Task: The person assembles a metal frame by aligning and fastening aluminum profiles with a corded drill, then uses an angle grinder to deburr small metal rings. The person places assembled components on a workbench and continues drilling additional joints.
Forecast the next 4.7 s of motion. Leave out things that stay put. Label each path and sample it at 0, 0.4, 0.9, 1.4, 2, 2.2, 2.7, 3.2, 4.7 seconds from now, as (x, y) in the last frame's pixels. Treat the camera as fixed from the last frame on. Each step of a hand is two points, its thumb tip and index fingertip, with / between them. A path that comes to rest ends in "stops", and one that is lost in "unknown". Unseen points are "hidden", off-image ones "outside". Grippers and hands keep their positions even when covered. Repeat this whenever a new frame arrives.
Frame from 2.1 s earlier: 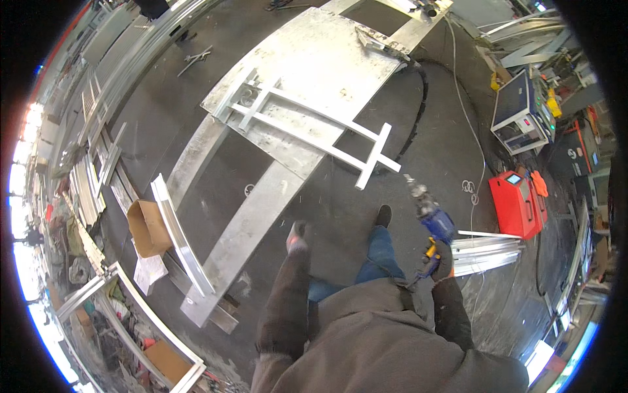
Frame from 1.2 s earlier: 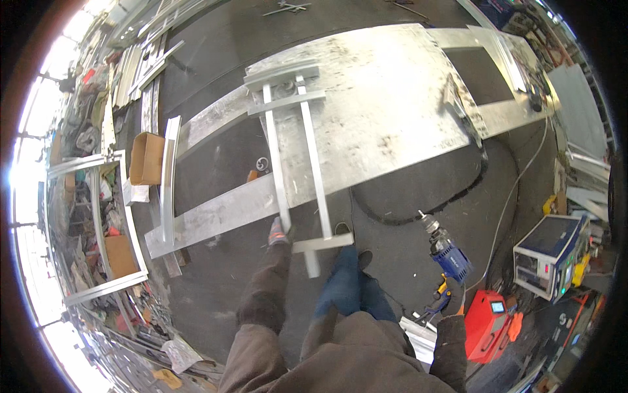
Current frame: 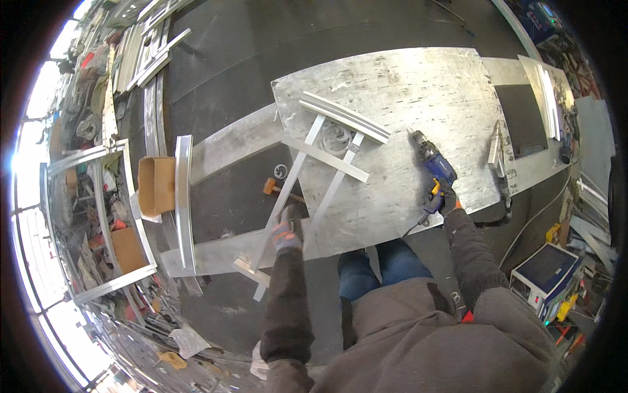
aluminum ladder-like frame: (306, 182) (314, 175) (322, 169) (321, 175) (319, 178) (319, 178) (319, 179) (322, 181) (321, 187)
blue and yellow corded drill: (438, 166) (437, 168) (437, 168) (437, 168) (437, 168) (437, 168) (439, 157) (437, 162) (362, 155)
left hand: (294, 220)/(288, 208) (331, 156)/(331, 147) (313, 141)/(313, 136) (333, 162)/(334, 156) (335, 161)/(334, 158) (335, 158)/(335, 154) (340, 157)/(338, 156) (349, 157)/(346, 157) (353, 163)/(351, 158)
right hand: (442, 179)/(434, 181) (408, 185)/(408, 186) (355, 155)/(354, 160) (356, 159)/(359, 161) (407, 177)/(410, 175) (445, 197)/(461, 202) (460, 175)/(446, 175) (446, 204)/(454, 190) (378, 182)/(383, 158)

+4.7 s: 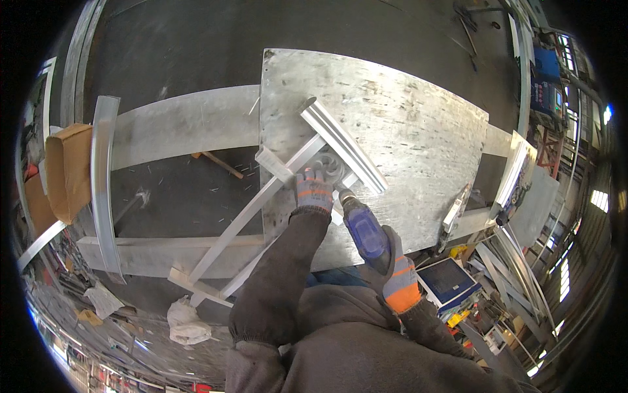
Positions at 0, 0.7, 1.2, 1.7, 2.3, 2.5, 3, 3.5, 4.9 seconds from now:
aluminum ladder-like frame: (280, 201) (285, 187) (267, 159) (265, 198) stops
blue and yellow corded drill: (365, 231) (405, 270) (412, 203) (405, 210) stops
left hand: (326, 190)/(324, 179) (312, 183)/(311, 170) (284, 163)/(279, 152) (273, 246)/(265, 238) (254, 317)/(248, 312) (237, 357)/(228, 353) outside (81, 316)/(78, 308) (228, 321)/(228, 319)
right hand: (365, 253)/(377, 226) (390, 286)/(396, 270) (401, 207)/(389, 196) (365, 221)/(359, 225) (328, 254)/(326, 255) (298, 272)/(299, 273) (224, 294)/(228, 289) (230, 284)/(232, 284) (260, 336)/(258, 331)

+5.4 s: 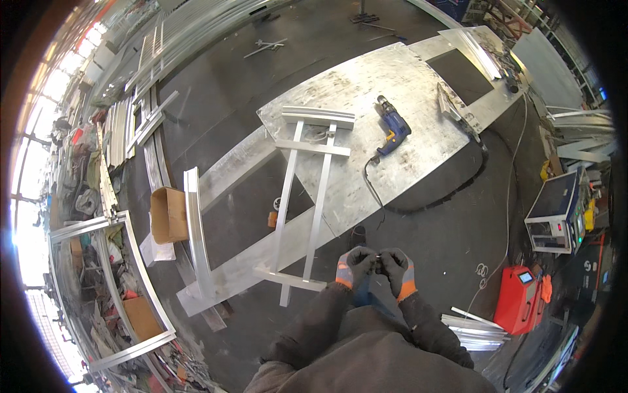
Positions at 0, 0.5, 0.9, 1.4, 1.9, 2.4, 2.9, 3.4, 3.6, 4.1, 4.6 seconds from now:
left hand: (372, 257)/(373, 253) (321, 146)/(319, 147) (323, 144)/(319, 144) (327, 144)/(323, 145) (323, 152)/(320, 147) (321, 151)/(313, 144) (394, 197)/(381, 193) (554, 80)/(545, 63) (558, 48)/(551, 33) (543, 38)/(536, 24) unknown
right hand: (386, 254)/(382, 254) (436, 233)/(435, 237) (443, 223)/(442, 228) (444, 207)/(443, 212) (451, 209)/(449, 212) (460, 220)/(458, 224) (468, 273)/(467, 273) (518, 195)/(516, 195) (530, 155)/(527, 155) (521, 85)/(518, 84) (493, 72)/(491, 70)

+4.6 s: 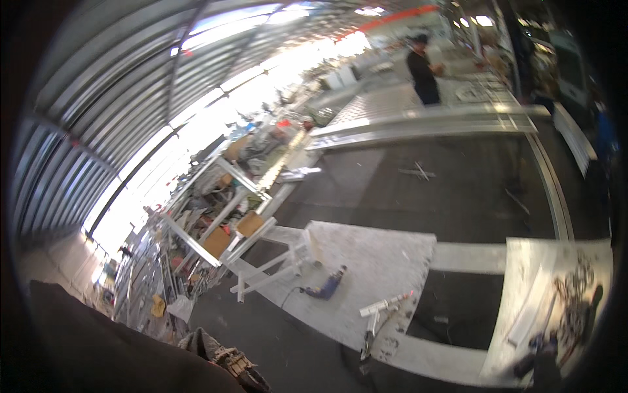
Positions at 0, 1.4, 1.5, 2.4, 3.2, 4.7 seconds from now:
blue and black rivet gun: (535, 356) (308, 332) (302, 320) (289, 292) (303, 285) (302, 279)
left hand: (191, 296)/(180, 277) (231, 355)/(236, 354) (251, 356)/(253, 354) (305, 270)/(307, 266) (308, 273)/(311, 269) (311, 272)/(310, 268)
right hand: (536, 330)/(542, 324) (302, 324)/(307, 319) (294, 310)/(300, 306) (286, 288)/(292, 288) (299, 280)/(307, 282) (300, 276)/(304, 277)

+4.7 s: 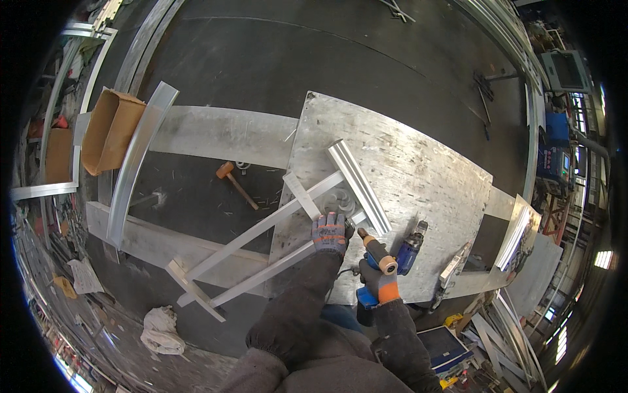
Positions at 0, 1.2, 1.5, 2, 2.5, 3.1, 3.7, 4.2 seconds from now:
aluminum ladder-like frame: (292, 226) (291, 227) (288, 225) (287, 226) (291, 226) (280, 223) (288, 237) (289, 252)
blue and black rivet gun: (375, 273) (364, 269) (362, 268) (355, 267) (350, 263) (395, 292) (424, 264) (429, 274)
left hand: (346, 229)/(339, 218) (344, 232)/(338, 217) (342, 230)/(338, 218) (318, 211)/(317, 199) (317, 219)/(324, 197) (288, 259)/(280, 236) (279, 272)/(267, 256) (259, 246)/(256, 252)
right hand: (361, 264)/(365, 262) (351, 254)/(358, 245) (347, 251)/(356, 242) (346, 249)/(356, 240) (342, 248)/(352, 240) (389, 275)/(398, 267) (438, 248)/(440, 247) (369, 293)/(365, 291)

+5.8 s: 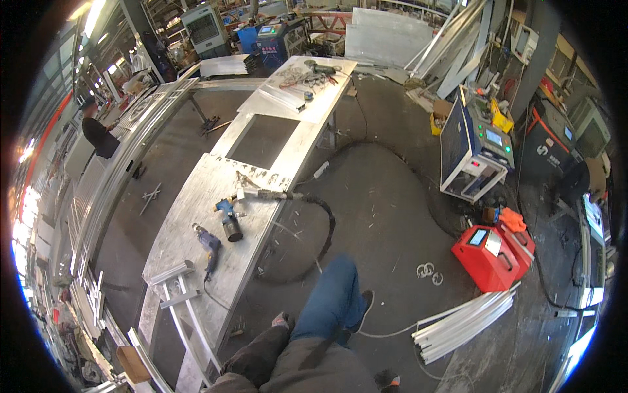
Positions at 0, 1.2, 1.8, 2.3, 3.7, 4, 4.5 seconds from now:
red-framed glasses: (289, 84) (289, 84) (289, 83) (317, 81) (436, 52) (440, 20) hidden
left hand: (293, 318)/(290, 317) (330, 241)/(331, 245) (359, 179)/(358, 182) (324, 91)/(314, 92) (415, 50)/(413, 52) (432, 16)/(429, 17) (383, 3)/(380, 2)
right hand: (383, 369)/(379, 371) (378, 155)/(376, 152) (298, 88)/(295, 88) (328, 90)/(323, 90) (443, 60)/(439, 58) (453, 29)/(451, 28) (388, 6)/(384, 6)

